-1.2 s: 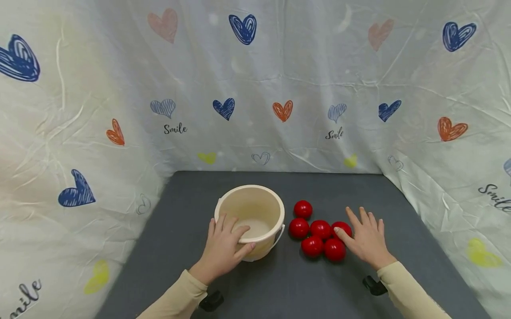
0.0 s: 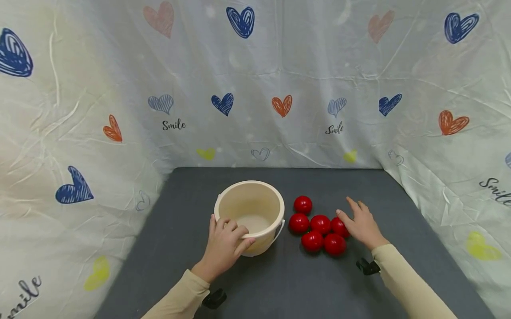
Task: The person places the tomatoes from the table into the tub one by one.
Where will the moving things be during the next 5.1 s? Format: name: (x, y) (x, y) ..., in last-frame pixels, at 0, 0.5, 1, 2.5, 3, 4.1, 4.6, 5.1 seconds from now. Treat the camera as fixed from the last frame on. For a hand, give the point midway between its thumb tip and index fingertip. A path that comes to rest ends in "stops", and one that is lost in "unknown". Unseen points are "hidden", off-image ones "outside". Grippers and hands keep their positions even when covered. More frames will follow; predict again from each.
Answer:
red tomato: (340, 227) (340, 226) (341, 225) (317, 183) (265, 188) (252, 209) (255, 230) (255, 230)
right hand: (325, 203) (323, 213) (322, 216) (299, 175) (248, 182) (233, 201) stops

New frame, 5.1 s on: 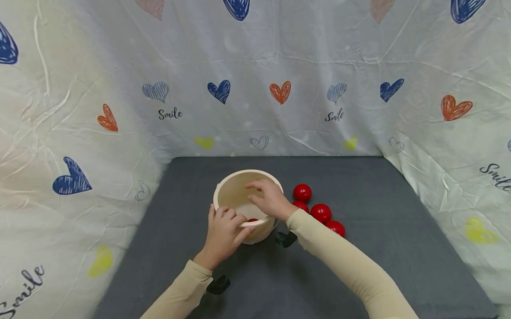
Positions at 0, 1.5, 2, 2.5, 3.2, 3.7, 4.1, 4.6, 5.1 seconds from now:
red tomato: (335, 229) (334, 231) (334, 231) (335, 229) (325, 191) (283, 178) (261, 186) (248, 197) (248, 198)
right hand: (233, 189) (317, 217) (314, 220) (317, 219) (308, 183) (268, 170) (244, 179) (231, 190) (230, 191)

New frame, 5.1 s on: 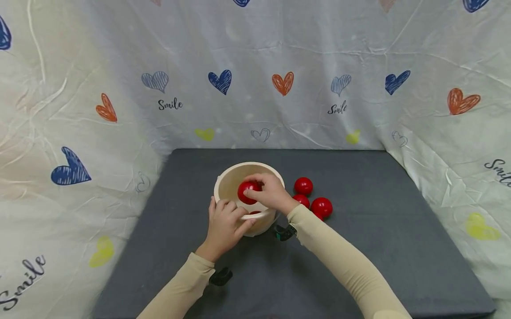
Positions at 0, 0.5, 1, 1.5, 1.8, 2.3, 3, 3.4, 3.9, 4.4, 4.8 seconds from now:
red tomato: (249, 192) (260, 203) stops
right hand: (231, 184) (234, 184) (242, 181) (284, 173) (311, 174) (314, 191) (308, 198) (306, 200) (306, 199) (306, 199) (307, 194)

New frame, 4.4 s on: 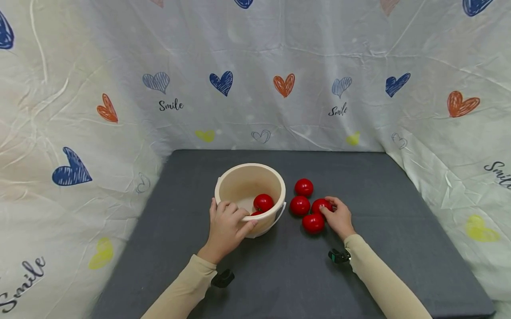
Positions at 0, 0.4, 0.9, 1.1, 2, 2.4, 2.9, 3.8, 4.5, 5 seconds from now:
red tomato: (322, 208) (323, 202) (309, 179) (293, 176) (253, 190) (241, 202) stops
right hand: (307, 200) (308, 195) (294, 174) (278, 171) (238, 185) (238, 186) (238, 186) (293, 180) (305, 207) (299, 208)

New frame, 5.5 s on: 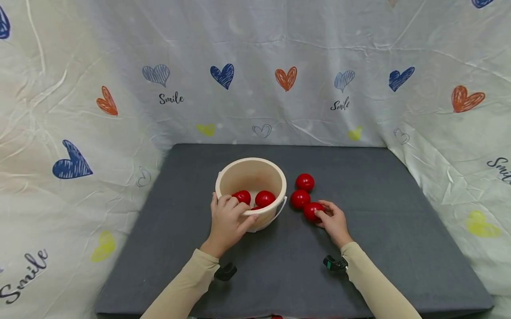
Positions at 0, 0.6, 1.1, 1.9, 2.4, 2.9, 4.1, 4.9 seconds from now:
red tomato: (314, 212) (320, 210) (326, 189) (278, 172) (255, 181) (246, 194) stops
right hand: (300, 205) (307, 203) (313, 183) (267, 166) (242, 175) (241, 178) (281, 161) (282, 191)

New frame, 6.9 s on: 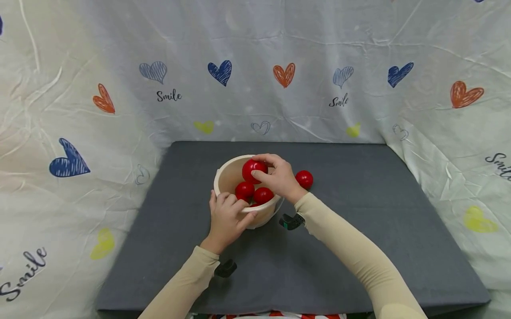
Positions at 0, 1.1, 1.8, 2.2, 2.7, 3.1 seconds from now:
red tomato: (254, 171) (249, 186) (254, 194) stops
right hand: (239, 165) (236, 175) (238, 175) (263, 153) (284, 162) (287, 173)

